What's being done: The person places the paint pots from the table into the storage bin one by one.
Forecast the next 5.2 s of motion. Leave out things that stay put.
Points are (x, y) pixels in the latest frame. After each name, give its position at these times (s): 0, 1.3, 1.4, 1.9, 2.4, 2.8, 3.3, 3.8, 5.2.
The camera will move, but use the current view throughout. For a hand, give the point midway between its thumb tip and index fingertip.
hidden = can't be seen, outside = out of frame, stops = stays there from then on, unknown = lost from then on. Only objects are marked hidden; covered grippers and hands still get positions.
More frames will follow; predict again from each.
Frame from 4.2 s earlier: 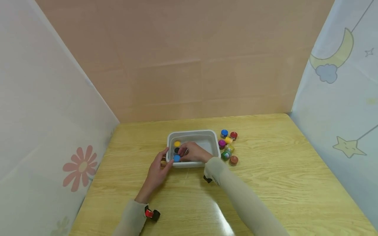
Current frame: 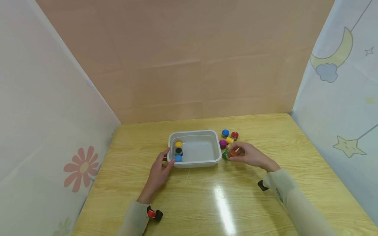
brown paint pot: (232, 153) (223, 146) (222, 145) (216, 143) (206, 139) (199, 138) (190, 136) (187, 137) (184, 141)
right hand: (233, 157) (222, 148) (222, 148) (216, 146) (204, 141) (196, 139) (190, 138) stops

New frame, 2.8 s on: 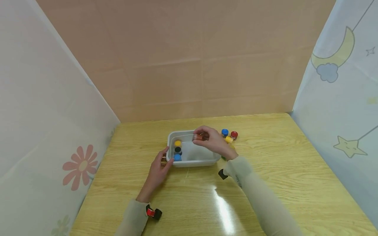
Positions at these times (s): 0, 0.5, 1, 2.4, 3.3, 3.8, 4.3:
brown paint pot: (198, 137) (189, 136) (186, 136) (184, 140) (184, 143) stops
right hand: (196, 139) (190, 137) (187, 138) (187, 138) (187, 143) (187, 146) (188, 147)

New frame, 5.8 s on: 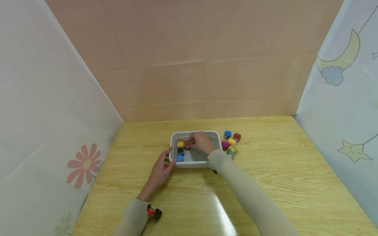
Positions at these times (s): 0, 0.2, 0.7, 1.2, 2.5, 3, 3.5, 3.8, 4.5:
right hand: (192, 146) (192, 145) (192, 146) (195, 143) (236, 154) (236, 157) (236, 161) (235, 160) (237, 156)

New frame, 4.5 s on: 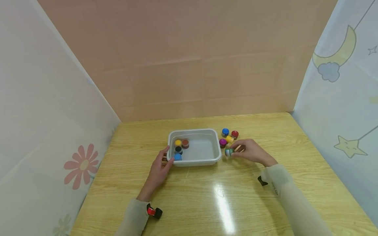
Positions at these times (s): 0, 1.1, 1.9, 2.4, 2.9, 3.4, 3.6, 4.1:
green paint pot: (229, 151) (226, 143) (215, 140) (205, 139) (193, 139) (186, 141) (186, 143) (185, 145)
right hand: (235, 154) (232, 144) (220, 141) (210, 139) (197, 139) (190, 140) (188, 142) (186, 146)

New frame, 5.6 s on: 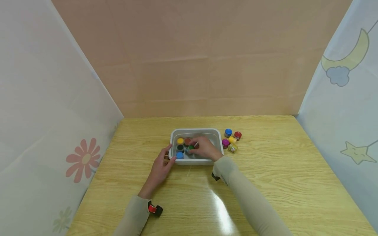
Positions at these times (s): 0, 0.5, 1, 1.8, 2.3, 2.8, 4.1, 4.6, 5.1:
right hand: (190, 150) (190, 150) (190, 151) (191, 150) (191, 150) (190, 150) (223, 141) (237, 144) (236, 146)

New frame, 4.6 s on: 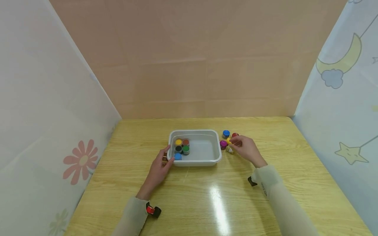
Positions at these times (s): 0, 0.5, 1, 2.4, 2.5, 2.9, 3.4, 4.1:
ochre yellow paint pot: (230, 149) (230, 150) (229, 150) (230, 145) (229, 144) (224, 140) (216, 140) (197, 141)
right hand: (234, 145) (233, 147) (231, 148) (231, 144) (231, 143) (227, 140) (217, 138) (197, 141)

